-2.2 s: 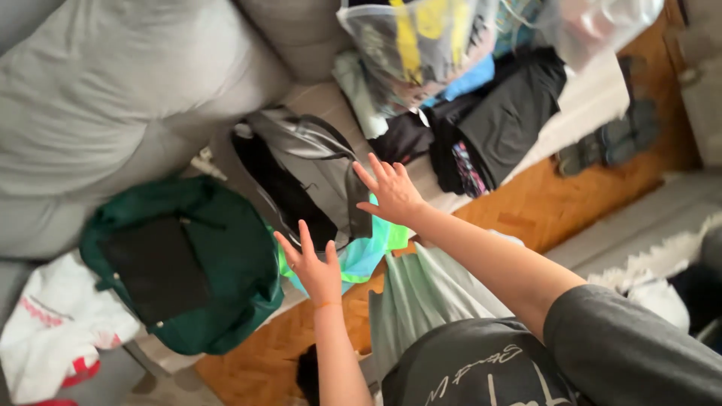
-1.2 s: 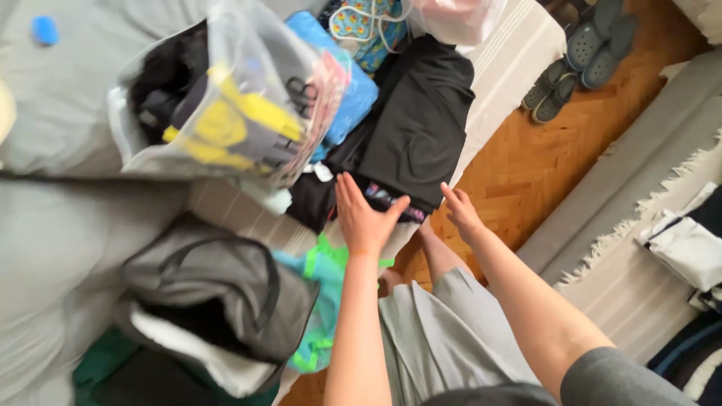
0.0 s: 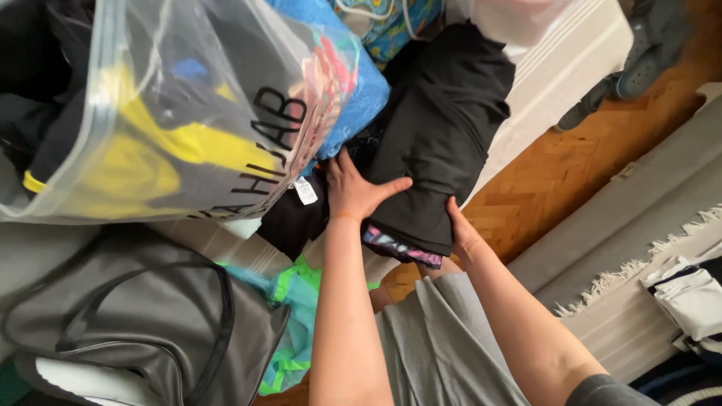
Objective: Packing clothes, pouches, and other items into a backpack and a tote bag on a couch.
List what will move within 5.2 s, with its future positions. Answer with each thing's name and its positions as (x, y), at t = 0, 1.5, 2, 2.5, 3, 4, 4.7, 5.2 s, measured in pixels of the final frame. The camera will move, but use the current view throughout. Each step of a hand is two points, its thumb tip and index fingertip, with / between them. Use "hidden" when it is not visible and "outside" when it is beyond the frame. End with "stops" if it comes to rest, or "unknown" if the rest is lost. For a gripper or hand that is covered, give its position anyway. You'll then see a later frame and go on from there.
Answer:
flat black pouch: (132, 381) (132, 381) (132, 381) (132, 381) (132, 381) (132, 381) (132, 381) (120, 334)
stack of folded black and patterned clothes: (434, 152) outside outside outside outside (208, 307) (121, 366) (121, 366)
left hand: (407, 184)/(343, 153) outside outside outside outside (283, 320)/(235, 323) outside (127, 400)/(144, 395)
right hand: (452, 197)/(423, 209) outside outside outside (246, 359)/(274, 345) (294, 270)/(265, 241) outside outside/(108, 380)

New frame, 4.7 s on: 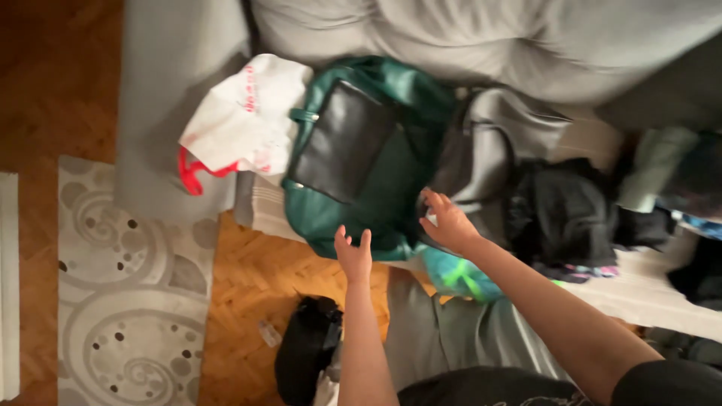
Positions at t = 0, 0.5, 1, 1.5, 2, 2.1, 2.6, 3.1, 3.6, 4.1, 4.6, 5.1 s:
gray leather backpack: (487, 158) (487, 158) (487, 158) (487, 158) (487, 158) (487, 158) (487, 158) (509, 219) (510, 232) (531, 248) (482, 210) (469, 212)
green leather tote bag: (370, 160) (370, 160) (370, 160) (373, 168) (353, 173) (350, 184) (377, 202) (377, 221) (317, 202) stops
flat black pouch: (342, 142) (352, 140) (235, 105) (190, 206) stops
left hand: (367, 232)/(342, 226) (334, 190)/(323, 196) (215, 173)/(216, 169) (219, 204)/(188, 210) (323, 222)/(305, 211) (331, 223)/(322, 218) (325, 231)/(304, 220) (455, 288)/(455, 277) (475, 261)/(447, 242) (528, 241)/(543, 226) (495, 163)/(505, 153) (475, 175)/(484, 153)
right hand: (423, 223)/(424, 192) (372, 199)/(383, 175) (361, 196)/(364, 179) (342, 182)/(312, 168) (361, 215)/(353, 212) (374, 227)/(360, 222) (459, 255)/(457, 228) (454, 276)/(458, 250) (550, 296)/(565, 287) (535, 323)/(549, 318) (525, 262)/(518, 244) (513, 284)/(507, 258)

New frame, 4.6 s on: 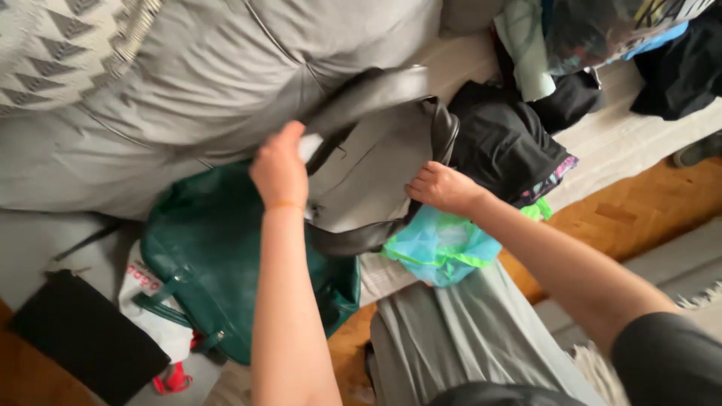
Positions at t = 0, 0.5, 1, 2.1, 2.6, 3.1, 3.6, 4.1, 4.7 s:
gray leather backpack: (372, 164) (363, 173) (384, 180) stops
stack of folded black and patterned clothes: (508, 144) (508, 144) (508, 144) (549, 179) (569, 209) (548, 215) (457, 189) (415, 182) (428, 170)
left hand: (296, 139)/(297, 123) (299, 156)/(285, 136) (486, 210)/(483, 200) (556, 147)/(513, 118) (581, 193)/(558, 173) (532, 222)/(508, 189) (432, 229)/(411, 190) (403, 226)/(372, 195) (400, 189)/(407, 190)
right hand: (425, 190)/(407, 179) (418, 222)/(396, 203) (514, 210)/(525, 186) (561, 198)/(553, 194) (584, 219)/(548, 218) (576, 218)/(552, 203) (509, 192)/(487, 157) (468, 187)/(437, 156) (440, 141)/(436, 144)

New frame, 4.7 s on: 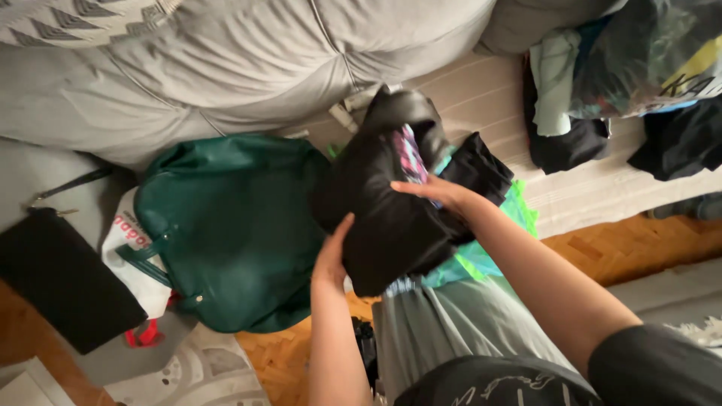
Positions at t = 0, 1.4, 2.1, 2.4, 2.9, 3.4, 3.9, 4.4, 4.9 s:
gray leather backpack: (400, 118) (333, 143) (352, 159) (360, 192) (360, 189) (380, 185) (353, 174) (370, 181) (367, 201)
stack of folded black and patterned clothes: (384, 209) (361, 205) (356, 197) (369, 221) (391, 219) (393, 192) (393, 182) (421, 183) (385, 202)
left hand: (353, 221)/(362, 222) (328, 209)/(337, 209) (314, 201)/(336, 190) (336, 219)/(328, 216) (365, 208)/(349, 208) (348, 235)/(327, 250) (289, 240)/(285, 258) (285, 250)/(276, 259) (296, 251)/(290, 272)
right hand: (398, 186)/(396, 185) (391, 184)/(379, 136) (429, 238)/(426, 230) (458, 215)/(452, 220) (452, 222)/(438, 224) (382, 233)/(372, 222) (356, 223)/(353, 207) (376, 220)/(361, 197) (354, 203)/(369, 170)

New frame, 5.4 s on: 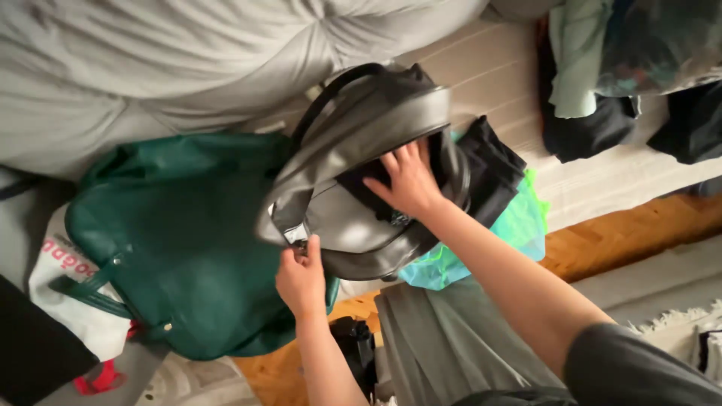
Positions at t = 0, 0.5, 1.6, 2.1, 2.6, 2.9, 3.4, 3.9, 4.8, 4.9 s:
gray leather backpack: (363, 175) (371, 173) (371, 173) (365, 161) (359, 174) (356, 170) (370, 170) (431, 112) (399, 108) (380, 72)
stack of folded black and patterned clothes: (395, 183) (422, 183) (422, 183) hidden hidden hidden hidden hidden hidden hidden
small folded dark garment: (492, 167) (488, 186) (509, 261) (404, 228) (430, 189) (402, 179) (487, 147) stops
left hand: (316, 239)/(305, 255) (457, 257)/(448, 248) (473, 287)/(460, 235) (373, 221)/(363, 207) (381, 190)/(323, 180) (433, 176)/(430, 140) (337, 183)/(301, 162) (399, 95)/(402, 74) (401, 260)/(408, 234) (380, 283)/(383, 258)
right hand: (366, 181)/(376, 143) (473, 200)/(495, 201) (525, 265)/(497, 246) (451, 230)/(439, 207) (482, 224)/(476, 221) (489, 228)/(483, 220) (496, 211)/(497, 208) (563, 194)/(566, 185) (498, 223)/(504, 188) (470, 252)/(476, 217)

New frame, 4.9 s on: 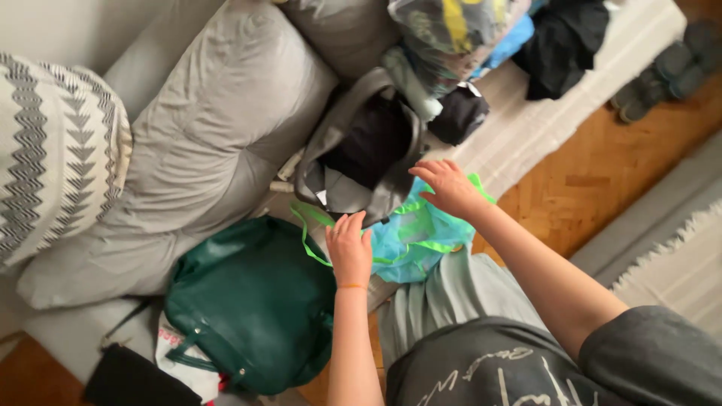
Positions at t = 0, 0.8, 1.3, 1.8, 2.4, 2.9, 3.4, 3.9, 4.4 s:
gray leather backpack: (361, 147) (361, 147) (361, 147) (361, 147) (361, 147) (361, 147) (361, 147) (361, 147) (399, 138)
folded black garment: (562, 45) (562, 45) (562, 45) (588, 46) (581, 71) (447, 156) (402, 155) (379, 169) (365, 171)
left hand: (371, 233)/(364, 215) (473, 171)/(468, 142) (607, 36)/(572, 10) (588, 45)/(550, 39) (556, 92)/(532, 88) (402, 178)/(421, 171) (362, 160)/(376, 157) (419, 193)/(388, 195) (398, 210)/(387, 204)
right hand: (423, 197)/(411, 171) (530, 174)/(558, 152) (620, 68)/(600, 85) (581, 74)/(564, 80) (593, 103)/(556, 104) (432, 136)/(425, 143) (389, 135)/(389, 150) (389, 170)/(382, 151) (390, 183)/(392, 153)

